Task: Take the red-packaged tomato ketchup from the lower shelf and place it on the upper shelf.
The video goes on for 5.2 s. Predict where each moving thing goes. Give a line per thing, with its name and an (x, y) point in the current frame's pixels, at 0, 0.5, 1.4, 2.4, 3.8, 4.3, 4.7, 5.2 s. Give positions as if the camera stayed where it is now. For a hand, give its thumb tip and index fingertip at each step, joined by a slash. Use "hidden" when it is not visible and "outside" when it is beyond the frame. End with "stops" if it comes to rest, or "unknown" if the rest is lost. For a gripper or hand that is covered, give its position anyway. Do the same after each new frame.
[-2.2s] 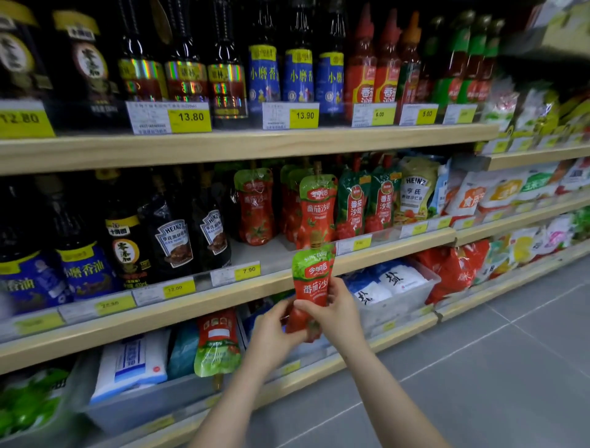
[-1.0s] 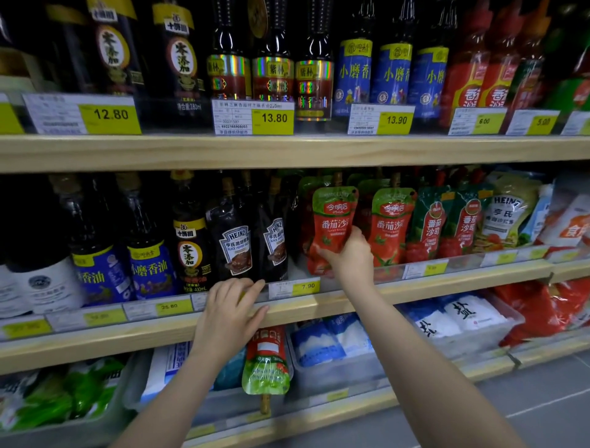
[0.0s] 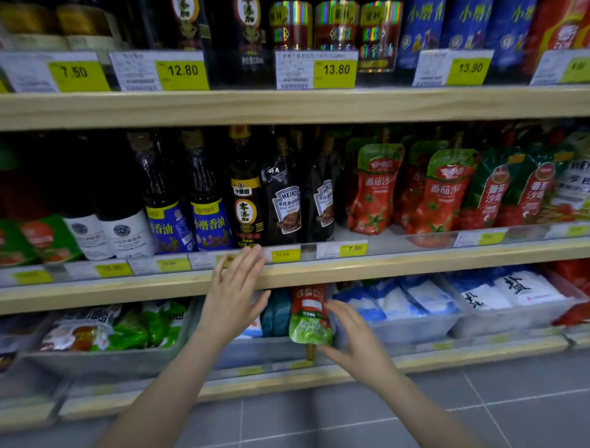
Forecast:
red ketchup pouch with green top: (310, 314) (307, 312) (347, 293) (395, 190) (381, 198) (384, 195) stops
left hand: (267, 287)/(261, 252) (274, 293)/(262, 252) (350, 318)/(338, 291) (404, 211)/(389, 189) (393, 222)/(368, 203) (407, 270)/(405, 233) (419, 254)/(408, 237) (415, 218)/(357, 196)
right hand: (316, 345)/(322, 302) (313, 346)/(303, 328) (366, 243)/(363, 243) (468, 241)/(463, 221) (463, 250)/(459, 225) (470, 253)/(468, 224) (490, 250)/(475, 225) (453, 219)/(467, 193)

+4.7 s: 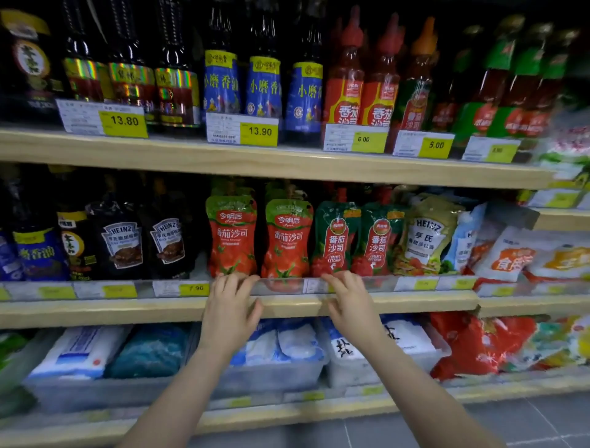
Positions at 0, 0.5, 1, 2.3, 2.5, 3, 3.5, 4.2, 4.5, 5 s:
left hand: (257, 298)/(253, 279) (261, 261)/(203, 236) (255, 263)/(203, 241) (353, 257)/(310, 232) (355, 257)/(315, 230) (354, 258)/(315, 230) (355, 259)/(316, 230) (308, 265)/(269, 246) (307, 258)/(262, 238) (315, 260)/(272, 244)
right hand: (331, 298)/(323, 272) (288, 265)/(313, 240) (276, 256)/(302, 244) (359, 256)/(381, 243) (365, 256)/(385, 245) (374, 257)/(383, 240) (372, 258)/(381, 244) (356, 265)/(374, 245) (335, 255)/(359, 242) (334, 254)/(351, 247)

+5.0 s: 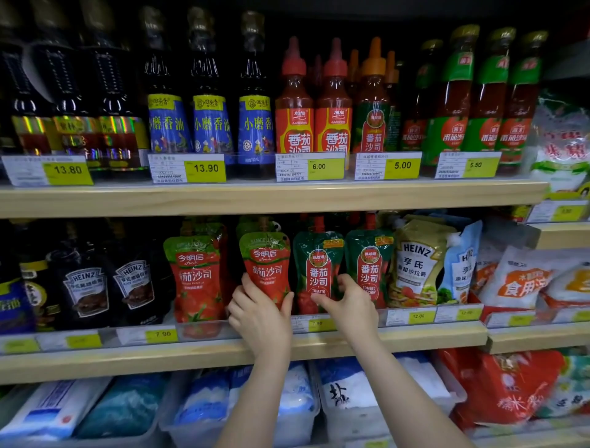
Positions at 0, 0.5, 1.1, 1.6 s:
left hand: (293, 296)/(245, 281) (227, 299)/(159, 284) (231, 298)/(180, 286) (294, 311)/(274, 286)
right hand: (310, 289)/(332, 279) (291, 295)/(313, 277) (266, 295)/(282, 283) (324, 295)/(337, 290)

